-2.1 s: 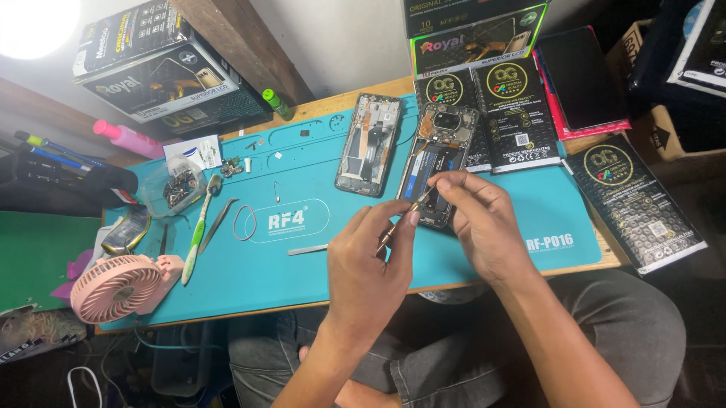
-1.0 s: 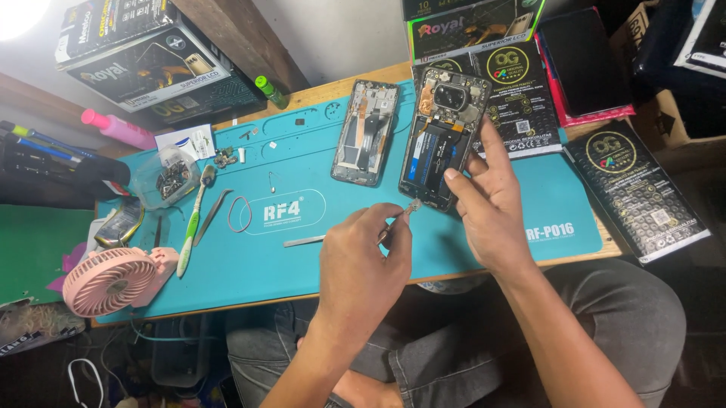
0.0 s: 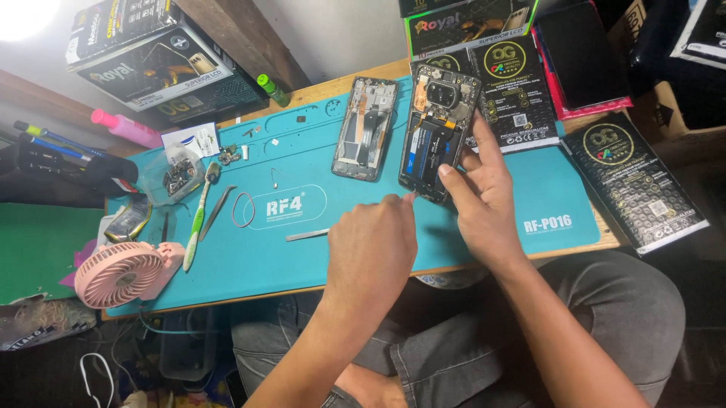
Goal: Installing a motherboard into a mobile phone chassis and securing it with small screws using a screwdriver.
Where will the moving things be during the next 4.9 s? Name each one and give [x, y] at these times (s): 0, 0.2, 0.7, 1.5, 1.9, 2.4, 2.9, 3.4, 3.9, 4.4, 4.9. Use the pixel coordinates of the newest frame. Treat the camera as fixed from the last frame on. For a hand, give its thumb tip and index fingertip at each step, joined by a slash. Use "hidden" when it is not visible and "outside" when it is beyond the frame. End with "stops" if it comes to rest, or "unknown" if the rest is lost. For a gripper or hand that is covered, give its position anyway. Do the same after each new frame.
opened phone chassis with battery and motherboard: [439, 135] [439, 135] [439, 134] [440, 143] [425, 149] [425, 149] [425, 149] [425, 149] [435, 143] [447, 131] [442, 133]
small precision screwdriver: [398, 207] [403, 209] [402, 209] [386, 207] [384, 206] [387, 211] [387, 213] [387, 214] [381, 221] [389, 227] [408, 212]
left hand: [404, 208]/[394, 227] [416, 208]/[392, 187] [414, 207]/[393, 196] [397, 186]/[410, 209] [396, 184]/[408, 200] [394, 198]/[404, 213] [395, 200]/[407, 215] [398, 198]/[403, 208] [390, 212]/[397, 211] [398, 223]/[405, 217] [405, 223]/[404, 187]
right hand: [448, 165]/[468, 106] [449, 166]/[470, 108] [448, 166]/[469, 108] [438, 169]/[437, 145] [425, 188]/[419, 181] [438, 170]/[433, 166] [436, 171]/[430, 169] [436, 173]/[431, 171] [442, 170]/[498, 95] [454, 168]/[482, 110] [446, 166]/[472, 106]

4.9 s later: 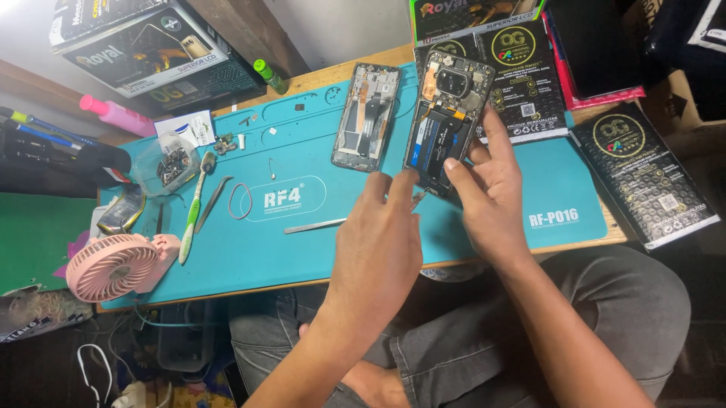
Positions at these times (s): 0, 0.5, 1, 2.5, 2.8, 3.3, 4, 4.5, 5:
opened phone chassis with battery and motherboard: [448, 125] [453, 125] [452, 124] [437, 140] [437, 140] [442, 136] [443, 130] [445, 129] [450, 128]
small precision screwdriver: [412, 206] [414, 205] [416, 203] [392, 201] [395, 209] [392, 210] [401, 220] [426, 203] [429, 200]
left hand: [408, 218]/[408, 180] [411, 217]/[407, 172] [412, 215]/[410, 190] [411, 194]/[406, 187] [413, 202]/[411, 197] [404, 205]/[410, 196] [412, 215]/[413, 201] [411, 217]/[417, 197] [422, 210]/[418, 204]
right hand: [452, 159]/[480, 96] [456, 160]/[484, 98] [457, 158]/[485, 96] [446, 171]/[441, 166] [449, 166]/[444, 165] [451, 158]/[486, 83] [452, 169]/[468, 109] [449, 168]/[468, 107] [454, 164]/[474, 103]

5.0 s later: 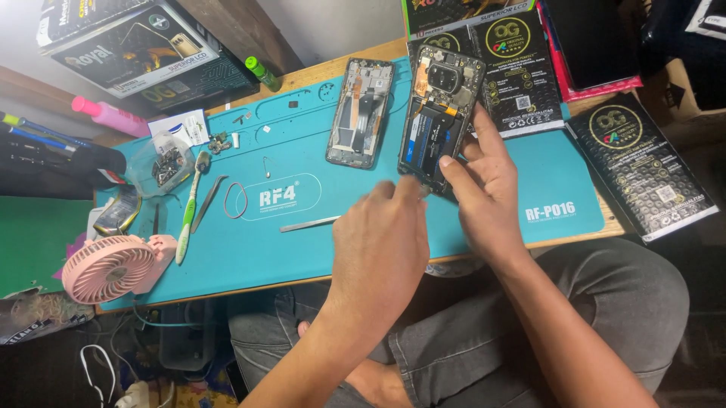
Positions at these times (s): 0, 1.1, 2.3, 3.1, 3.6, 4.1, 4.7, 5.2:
opened phone chassis with battery and motherboard: [441, 122] [418, 141] [418, 141] [418, 141] [418, 141] [430, 134] [441, 122] [444, 122]
small precision screwdriver: [422, 196] [385, 191] [387, 204] [385, 206] [384, 208] [366, 210] [366, 209] [360, 211]
left hand: [414, 206]/[411, 200] [392, 174]/[401, 186] [397, 190]/[404, 196] [403, 194]/[402, 189] [402, 194]/[401, 190] [378, 199]/[384, 187] [375, 203]/[378, 199] [376, 199]/[379, 191]
right hand: [447, 159]/[465, 96] [420, 169]/[416, 165] [436, 164]/[433, 159] [436, 161]/[427, 159] [439, 159]/[429, 158] [435, 159]/[451, 102] [440, 159]/[479, 86] [442, 156]/[506, 71]

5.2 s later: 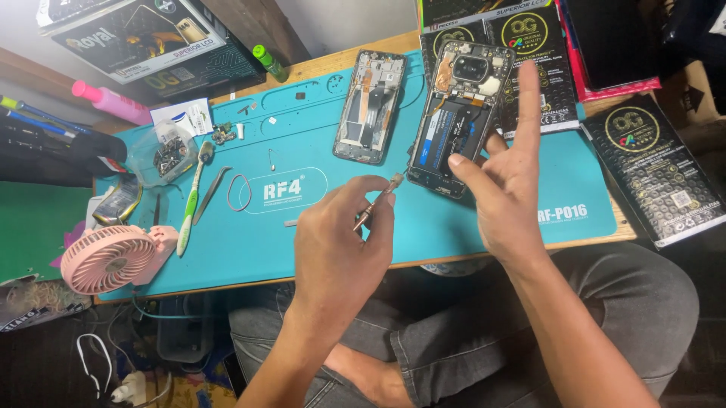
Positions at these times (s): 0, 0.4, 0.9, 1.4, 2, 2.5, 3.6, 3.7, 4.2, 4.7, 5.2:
opened phone chassis with battery and motherboard: [459, 120] [436, 137] [436, 137] [436, 137] [436, 137] [451, 125] stops
small precision screwdriver: [370, 210] [389, 204] [389, 204] [390, 203] [388, 205] [371, 207] [390, 184] [393, 184] [396, 181] hidden hidden
left hand: [386, 198]/[389, 189] [406, 193]/[411, 189] [407, 195]/[411, 186] [406, 194]/[412, 188] [405, 194]/[409, 186] [380, 201]/[390, 190] [385, 194]/[387, 184] [395, 178]/[373, 202] [394, 181]/[372, 212] [397, 180]/[377, 207] [395, 174]/[379, 207]
right hand: [455, 155]/[527, 69] [441, 163]/[433, 161] [444, 162]/[431, 161] [443, 164]/[430, 163] [441, 165]/[421, 156] [449, 161]/[494, 86] stops

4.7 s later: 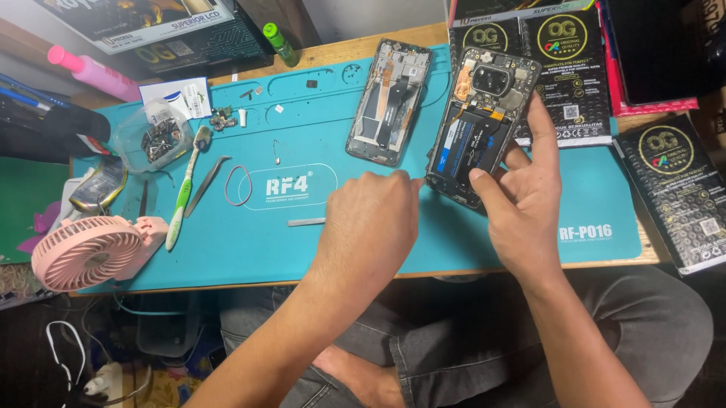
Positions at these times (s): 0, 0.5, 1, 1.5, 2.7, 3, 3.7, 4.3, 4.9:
opened phone chassis with battery and motherboard: [481, 129] [483, 128] [483, 129] [482, 130] [470, 152] [470, 152] [470, 152] [488, 140] [485, 140]
small precision screwdriver: hidden hidden hidden [418, 184] [458, 191] [426, 209] [431, 212] [390, 224] [393, 224]
left hand: [415, 184]/[392, 212] [413, 177]/[394, 212] [413, 176]/[396, 213] [424, 191]/[407, 175] [447, 194]/[457, 181] [446, 196]/[446, 186] [447, 206]/[450, 200] [399, 224]/[405, 216] [403, 220]/[407, 214]
right hand: [474, 168]/[531, 95] [476, 167]/[534, 94] [474, 169]/[533, 93] [475, 169]/[532, 95] [466, 183]/[462, 185] [476, 175]/[470, 168] [478, 172]/[474, 168] [479, 169]/[547, 91] [476, 171]/[527, 98]

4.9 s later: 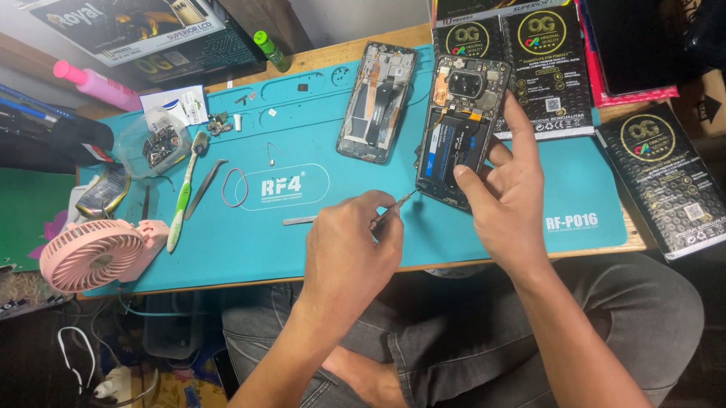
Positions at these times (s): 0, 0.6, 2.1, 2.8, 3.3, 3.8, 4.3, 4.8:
opened phone chassis with battery and motherboard: [463, 134] [463, 133] [464, 130] [462, 138] [450, 146] [459, 144] [457, 177] [468, 183]
small precision screwdriver: [381, 219] [406, 198] hidden [283, 199] [224, 196] stops
left hand: [391, 215]/[396, 209] [415, 213]/[397, 183] [420, 212]/[407, 178] [282, 200]/[286, 186] [375, 192]/[380, 175] [423, 204]/[429, 188] [413, 192]/[448, 163] [436, 203]/[452, 160]
right hand: [458, 164]/[503, 92] [458, 164]/[501, 91] [460, 164]/[507, 91] [470, 163]/[501, 94] [465, 166]/[490, 106] [475, 159]/[493, 103] [475, 161]/[483, 142] [478, 152]/[482, 145]

